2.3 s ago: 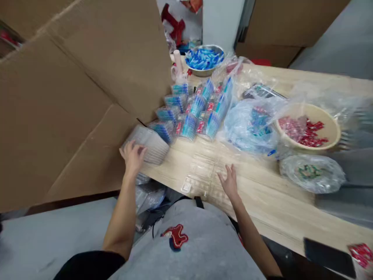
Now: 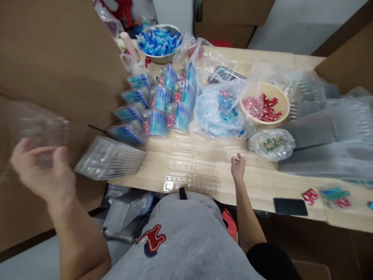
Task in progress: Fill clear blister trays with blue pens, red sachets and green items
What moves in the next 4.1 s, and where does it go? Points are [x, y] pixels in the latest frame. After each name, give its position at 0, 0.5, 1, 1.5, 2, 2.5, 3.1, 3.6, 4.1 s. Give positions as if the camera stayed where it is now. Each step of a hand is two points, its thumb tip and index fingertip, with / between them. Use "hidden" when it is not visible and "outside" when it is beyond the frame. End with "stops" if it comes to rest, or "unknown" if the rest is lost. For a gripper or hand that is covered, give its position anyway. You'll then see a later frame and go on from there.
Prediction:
clear blister tray: hidden [183, 152] [232, 171] [232, 170] [227, 164] [231, 167] stops
clear blister tray: hidden hidden [94, 157] [94, 156] [79, 148] [164, 143] [235, 193] [232, 188] [234, 192]
clear blister tray: hidden hidden hidden hidden hidden hidden [98, 159] [83, 136] [190, 152]
right hand: [232, 153]/[235, 153] [210, 156]/[213, 147] [249, 175]/[253, 173] [252, 177]/[252, 170] [240, 164]/[243, 159] [189, 156]/[190, 139] [255, 197]/[255, 192] [244, 183]/[248, 181] [207, 170]/[210, 151]

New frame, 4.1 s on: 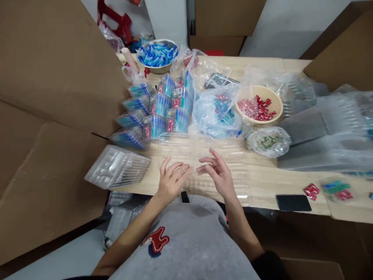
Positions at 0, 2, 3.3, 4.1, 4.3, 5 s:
clear blister tray: [189, 152] [260, 173] stops
bunch of blue pens: hidden hidden [231, 108] [253, 154] [264, 147] [272, 167]
blue and teal pen: hidden hidden hidden [251, 185] [249, 185] [249, 158]
left hand: [184, 173]/[192, 169] [233, 113]/[223, 109] [235, 104]/[233, 104] [259, 163]/[236, 145] [250, 165]/[242, 158] [242, 147]/[241, 144]
right hand: [207, 166]/[209, 149] [268, 187]/[266, 180] [267, 172]/[260, 172] [251, 148]/[246, 151] [260, 141]/[258, 142] [264, 168]/[258, 170]

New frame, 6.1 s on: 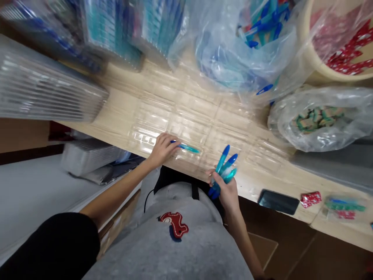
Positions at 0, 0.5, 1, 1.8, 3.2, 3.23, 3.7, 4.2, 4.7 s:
bunch of blue pens: [222, 173] [222, 214] [233, 222] [239, 217] hidden hidden hidden hidden hidden
blue and teal pen: hidden [204, 196] [216, 160] [220, 165] stops
blue and teal pen: hidden hidden hidden [230, 151] [232, 139] stops
blue and teal pen: hidden hidden hidden hidden [246, 230] [246, 229] [244, 227] [233, 230] [222, 213]
left hand: [178, 148]/[180, 145] [200, 194]/[205, 191] [213, 163]/[217, 159] [228, 153]/[226, 149] [232, 116]/[236, 113] [233, 111]/[237, 109] [234, 111]/[239, 107] [249, 143]/[251, 140] [213, 204]/[218, 201]
right hand: [213, 173]/[210, 172] [216, 207]/[211, 199] [230, 218]/[230, 204] [240, 208]/[239, 199] [254, 216]/[250, 204] [254, 216]/[250, 205] [252, 216]/[246, 204] [242, 217]/[239, 206] [221, 201]/[219, 194]

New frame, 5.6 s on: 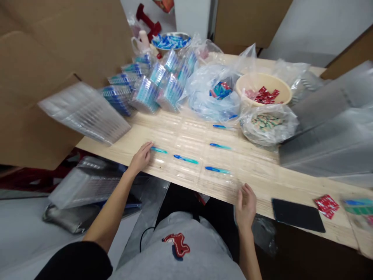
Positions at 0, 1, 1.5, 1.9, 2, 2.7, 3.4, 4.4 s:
bunch of blue pens: hidden hidden [224, 92] [236, 75] [241, 65] [218, 176] [237, 243] [204, 184]
left hand: [148, 151]/[155, 144] [239, 94]/[236, 91] [230, 91]/[226, 92] [241, 73]/[237, 77] [246, 61]/[242, 68] [235, 143]/[230, 146] [238, 260]/[229, 235] [183, 173]/[192, 166]

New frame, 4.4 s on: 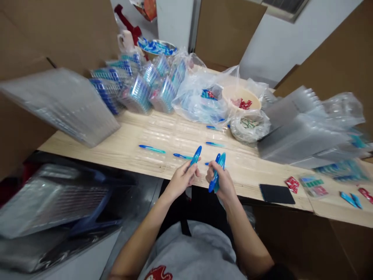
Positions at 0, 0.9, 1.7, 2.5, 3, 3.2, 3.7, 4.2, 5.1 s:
bunch of blue pens: [217, 173] [235, 169] [194, 159] [223, 150] [230, 161] [233, 160] [236, 156] [237, 159] [228, 165]
blue and teal pen: [194, 159] [219, 156] [189, 121] stops
blue pen cap: hidden hidden hidden [214, 145] [213, 140] [217, 142] [213, 149] [222, 96] hidden
left hand: [199, 164]/[201, 159] [227, 147]/[220, 146] [187, 121]/[189, 120] [213, 144]/[213, 144] [217, 139]/[211, 143] [222, 144]/[214, 143] [218, 151]/[210, 140] [219, 112]/[220, 103] [202, 164]/[204, 162]
right hand: [210, 162]/[208, 168] [230, 162]/[222, 164] [196, 164]/[193, 157] [220, 142]/[214, 149] [230, 150]/[219, 155] [235, 152]/[227, 152] [238, 150]/[230, 151] [237, 153]/[232, 154] [222, 160]/[220, 160]

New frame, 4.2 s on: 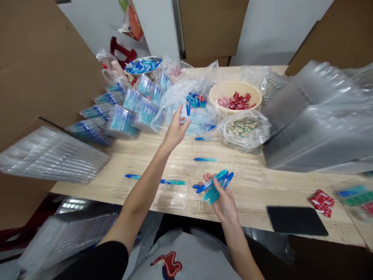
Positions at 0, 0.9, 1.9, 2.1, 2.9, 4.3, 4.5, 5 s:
bunch of blue pens: [216, 185] [207, 194] [188, 184] [187, 180] [179, 178] hidden hidden hidden
blue and teal pen: hidden [188, 188] [174, 157] stops
blue and teal pen: hidden hidden hidden hidden [174, 173] [146, 136] stops
blue and teal pen: hidden hidden hidden hidden hidden [167, 169] [160, 170] [137, 156]
left hand: [190, 128]/[190, 116] [179, 193]/[184, 189] [167, 157]/[171, 155] [168, 157]/[172, 154] [176, 174]/[176, 170] [155, 154]/[158, 154] [159, 168]/[163, 167] [133, 155]/[133, 156]
right hand: [214, 178]/[213, 177] [199, 189]/[201, 185] [180, 183]/[180, 184] [179, 178]/[177, 180] [172, 180]/[172, 176] [163, 172]/[162, 168] [157, 174]/[154, 174] [170, 179]/[169, 175]

